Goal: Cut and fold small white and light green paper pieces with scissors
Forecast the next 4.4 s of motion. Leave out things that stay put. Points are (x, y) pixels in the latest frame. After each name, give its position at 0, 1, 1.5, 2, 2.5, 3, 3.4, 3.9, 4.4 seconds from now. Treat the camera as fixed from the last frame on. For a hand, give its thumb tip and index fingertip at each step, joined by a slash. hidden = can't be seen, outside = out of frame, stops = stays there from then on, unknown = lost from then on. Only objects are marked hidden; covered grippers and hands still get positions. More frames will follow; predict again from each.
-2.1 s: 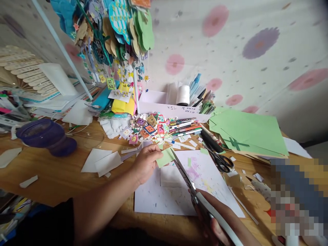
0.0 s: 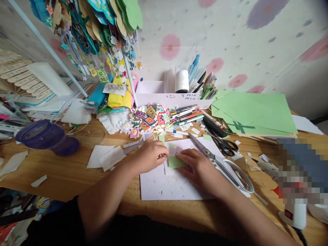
small light green paper rectangle: (176, 162) (175, 164) (175, 165) (176, 164) (181, 159) (183, 161) (186, 162) (210, 152) (184, 157)
small thin white paper piece: (173, 170) (173, 170) (173, 170) (173, 170) (175, 164) (178, 170) (173, 166) (174, 165) (178, 172)
left hand: (166, 156)/(168, 160) (152, 152)/(155, 147) (148, 195)/(154, 188) (165, 177)/(168, 168) (167, 163)/(169, 164) (177, 165)/(173, 152) (168, 155)/(166, 150) (166, 158)/(168, 156) (176, 156)/(175, 160)
right hand: (180, 167)/(174, 158) (183, 165)/(178, 160) (177, 171)/(174, 161) (179, 169)/(174, 166) (184, 164)/(179, 166) (188, 163)/(192, 170) (189, 164)/(193, 172) (210, 154)/(212, 166) (193, 160)/(184, 152)

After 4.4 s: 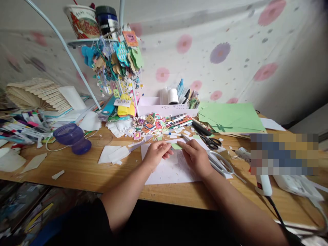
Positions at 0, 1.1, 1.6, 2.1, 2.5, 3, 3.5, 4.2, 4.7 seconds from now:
small light green paper rectangle: (176, 146) (173, 145) (175, 149) (175, 146) (173, 144) (184, 146) (178, 152) stops
small thin white paper piece: (173, 158) (173, 158) (173, 158) (173, 158) (173, 158) (173, 158) (169, 159) (150, 158) (152, 148)
left hand: (170, 143)/(170, 149) (169, 143)/(166, 143) (171, 146)/(170, 146) (170, 143)/(169, 146) (168, 142)/(168, 145) (169, 172)/(170, 161) (175, 183)/(173, 171) (140, 159)/(144, 160) (140, 155)/(146, 152)
right hand: (183, 148)/(177, 143) (187, 146)/(182, 137) (181, 148)/(175, 144) (187, 144)/(180, 142) (184, 146)/(180, 138) (187, 143)/(185, 143) (181, 150)/(179, 149) stops

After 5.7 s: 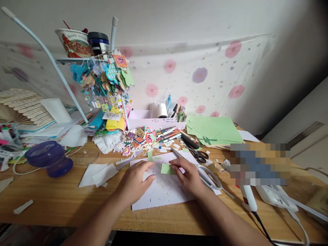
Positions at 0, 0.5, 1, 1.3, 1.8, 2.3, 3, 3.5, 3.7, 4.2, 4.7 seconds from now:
left hand: (148, 175)/(151, 167) (159, 174)/(159, 179) (159, 175)/(158, 179) (158, 171)/(156, 176) (160, 171)/(158, 177) (157, 169)/(156, 175) (142, 162)/(144, 163) (135, 144)/(133, 133) (144, 147)/(139, 133) (148, 148)/(148, 134) (136, 143)/(135, 133)
right hand: (173, 165)/(168, 165) (170, 169)/(167, 166) (169, 169)/(168, 171) stops

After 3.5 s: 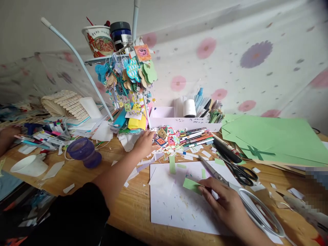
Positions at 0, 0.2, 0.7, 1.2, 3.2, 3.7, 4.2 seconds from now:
small light green paper rectangle: (192, 185) (193, 185) (194, 187) (192, 188) (168, 148) (169, 149) (181, 182)
left hand: (157, 146)/(155, 133) (166, 149)/(161, 133) (170, 151)/(171, 135) (157, 144)/(157, 133) (161, 148)/(158, 153) (161, 149)/(159, 154) (171, 178)/(169, 180)
right hand: (202, 188)/(198, 189) (202, 187)/(198, 187) (202, 187)/(198, 187) (201, 189)/(198, 189) (240, 133)/(242, 130) (235, 132)/(237, 129) (239, 107)/(243, 102)

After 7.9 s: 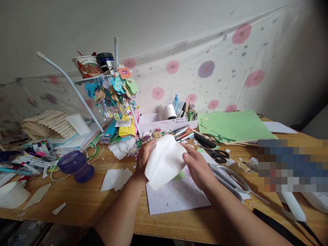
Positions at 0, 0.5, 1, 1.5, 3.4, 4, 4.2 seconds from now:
white tissue sheet: (165, 161) (169, 172) (167, 167) (174, 173) (185, 157) (181, 159) (178, 157)
left hand: (160, 155)/(155, 139) (152, 148)/(155, 142) (155, 151)/(157, 152) (153, 154)/(159, 153) unknown
right hand: (183, 152)/(177, 143) (176, 165)/(177, 161) (166, 173)/(174, 141) (171, 172)/(172, 174) (181, 158)/(180, 152) (185, 160)/(180, 146) (188, 160)/(181, 144)

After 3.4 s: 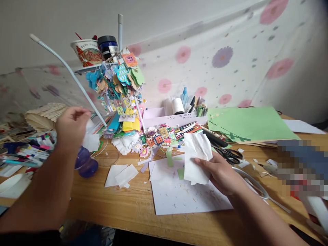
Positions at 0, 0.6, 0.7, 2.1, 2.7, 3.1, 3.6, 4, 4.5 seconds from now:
white tissue sheet: (197, 158) (193, 159) (190, 157) (195, 162) (188, 164) (189, 163) (190, 164) (192, 161) (185, 160)
right hand: (193, 159)/(191, 151) (200, 163)/(192, 145) (203, 163)/(193, 143) (192, 166)/(193, 161) (197, 162)/(198, 153) (196, 160)/(200, 157) (195, 161)/(194, 157) (200, 155)/(203, 156) (190, 167)/(194, 172)

